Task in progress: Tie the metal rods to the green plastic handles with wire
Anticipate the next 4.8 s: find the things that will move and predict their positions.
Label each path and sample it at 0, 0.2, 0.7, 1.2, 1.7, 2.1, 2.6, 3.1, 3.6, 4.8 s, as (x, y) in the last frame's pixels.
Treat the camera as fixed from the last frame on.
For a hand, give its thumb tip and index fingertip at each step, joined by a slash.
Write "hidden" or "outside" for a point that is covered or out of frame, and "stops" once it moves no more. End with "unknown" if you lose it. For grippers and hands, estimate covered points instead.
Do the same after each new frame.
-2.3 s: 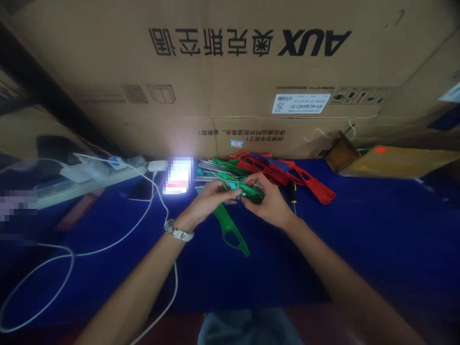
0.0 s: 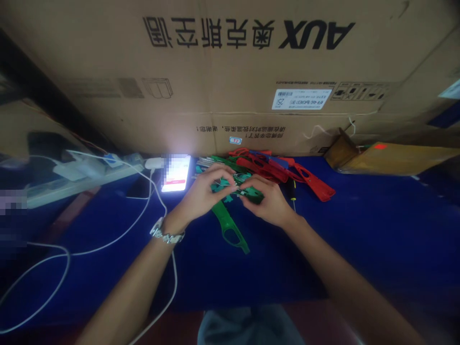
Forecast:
green plastic handle shell: (249, 193) (249, 193) (252, 190) (250, 193) (257, 201) (250, 202) (257, 205) stops
metal rod with teal fitting and wire: (217, 180) (217, 180) (218, 178) (217, 186) (216, 182) (216, 179) (217, 185) (218, 192) (219, 190) (219, 186)
left hand: (237, 187)/(233, 186) (236, 185)/(233, 185) (230, 174)/(223, 155) (234, 191)/(233, 186) (244, 204)/(245, 203) (240, 195)/(238, 197) (237, 197)/(244, 183) (237, 198)/(240, 194) (238, 198)/(236, 190) (230, 188)/(231, 189)
right hand: (242, 195)/(239, 192) (242, 196)/(237, 189) (242, 191)/(237, 183) (242, 198)/(236, 191) (256, 210)/(253, 197) (246, 211)/(243, 198) (241, 192)/(241, 197) (242, 197)/(241, 202) (239, 194)/(241, 201) (245, 188)/(243, 193)

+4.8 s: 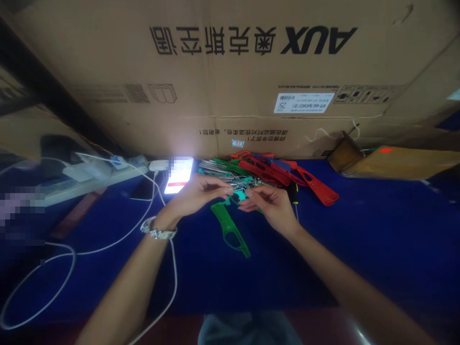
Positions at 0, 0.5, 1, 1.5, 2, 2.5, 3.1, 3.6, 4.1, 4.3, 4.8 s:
metal rod with teal fitting and wire: (221, 189) (229, 190) (224, 188) (224, 187) (221, 188) (223, 187) (221, 184) (222, 185) (222, 182) (222, 181) (217, 180)
left hand: (232, 191)/(233, 192) (242, 193)/(234, 191) (249, 189)/(247, 197) (253, 194)/(250, 200) (248, 196)/(243, 202) (249, 197)/(245, 203) (242, 195)/(238, 203) (243, 192)/(237, 203) (244, 189)/(243, 200) (246, 194)/(244, 200) (242, 191)/(236, 198)
right hand: (246, 191)/(245, 196) (249, 187)/(247, 192) (251, 186)/(249, 191) (253, 186)/(261, 196) (248, 190)/(251, 192) (248, 191)/(257, 200) (248, 193)/(250, 196) (249, 193)/(250, 196) (249, 192)/(249, 193) stops

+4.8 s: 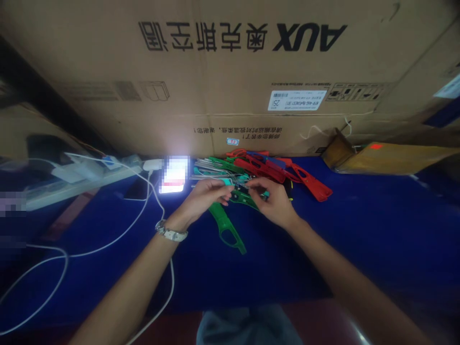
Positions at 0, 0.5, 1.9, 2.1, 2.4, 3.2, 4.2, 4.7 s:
left hand: (237, 189)/(232, 196) (236, 192)/(232, 199) (233, 186)/(227, 191) (234, 186)/(227, 192) (234, 188)/(229, 192) (235, 188)/(228, 193) (242, 185)/(236, 192) (246, 185)/(239, 192)
right hand: (247, 192)/(244, 188) (244, 202)/(242, 203) (251, 202)/(246, 208) (249, 202)/(245, 207) (248, 202)/(245, 209) (240, 202)/(237, 198) (247, 183)/(249, 188) (248, 183)/(248, 187)

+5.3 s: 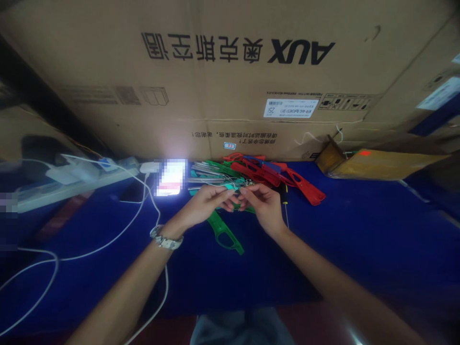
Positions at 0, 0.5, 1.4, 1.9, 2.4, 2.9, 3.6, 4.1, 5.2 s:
metal rod with teal fitting and wire: (213, 185) (211, 183) (212, 184) (212, 192) (221, 194) (220, 194) (219, 198) (223, 200) hidden
left hand: (237, 193)/(239, 202) (236, 189)/(232, 197) (235, 189)/(234, 197) (235, 197)/(227, 209) (233, 205)/(239, 190) (234, 200)/(238, 197) (236, 200)/(238, 197) (234, 205)/(236, 203) (232, 206)/(236, 208)
right hand: (240, 190)/(242, 193) (240, 192)/(240, 194) (240, 192)/(244, 191) (237, 199)/(237, 199) (239, 198)/(238, 198) (238, 197)/(242, 191) (238, 193)/(247, 196) (249, 193)/(252, 199) (250, 214)/(238, 209)

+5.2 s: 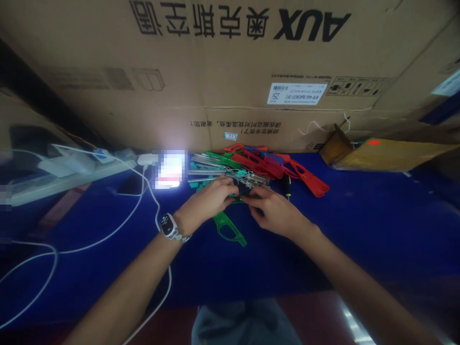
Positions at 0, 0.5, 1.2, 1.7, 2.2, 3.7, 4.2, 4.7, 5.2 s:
left hand: (233, 198)/(237, 200) (230, 199)/(238, 195) (228, 199)/(225, 203) (231, 201)/(227, 203) (229, 201)/(226, 210) (231, 200)/(230, 206) (227, 194)/(224, 196) stops
right hand: (252, 207)/(239, 202) (256, 211)/(241, 200) (255, 210)/(240, 199) (255, 209)/(240, 200) (250, 211)/(239, 200) (245, 203)/(241, 201) (245, 204)/(242, 202) (241, 207)/(237, 199) (239, 208)/(238, 202)

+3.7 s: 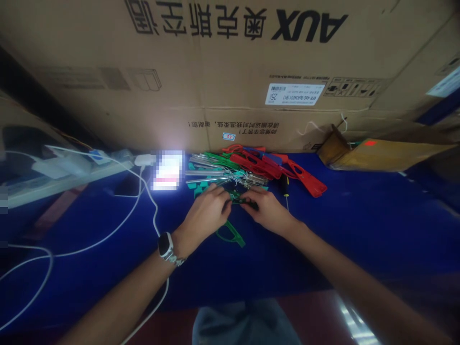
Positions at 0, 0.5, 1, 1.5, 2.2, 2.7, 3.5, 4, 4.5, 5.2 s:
green plastic handle shell: (243, 200) (243, 200) (240, 202) (240, 203) (239, 205) (239, 205) (241, 203) (236, 202) (231, 200) (232, 199)
left hand: (229, 201)/(228, 207) (224, 195)/(222, 197) (220, 196)/(224, 196) (222, 197)/(224, 196) (222, 197)/(222, 203) (226, 199)/(226, 203) (227, 197)/(230, 200) (227, 199)/(231, 200) (223, 199)/(228, 197) (225, 195)/(230, 194)
right hand: (243, 204)/(239, 202) (243, 205)/(240, 203) (239, 208)/(235, 200) (237, 209)/(236, 203) (239, 209)/(235, 204) (238, 210)/(237, 206) (241, 203)/(237, 201) (233, 198)/(234, 199) (237, 201)/(235, 203) (238, 201)/(239, 207)

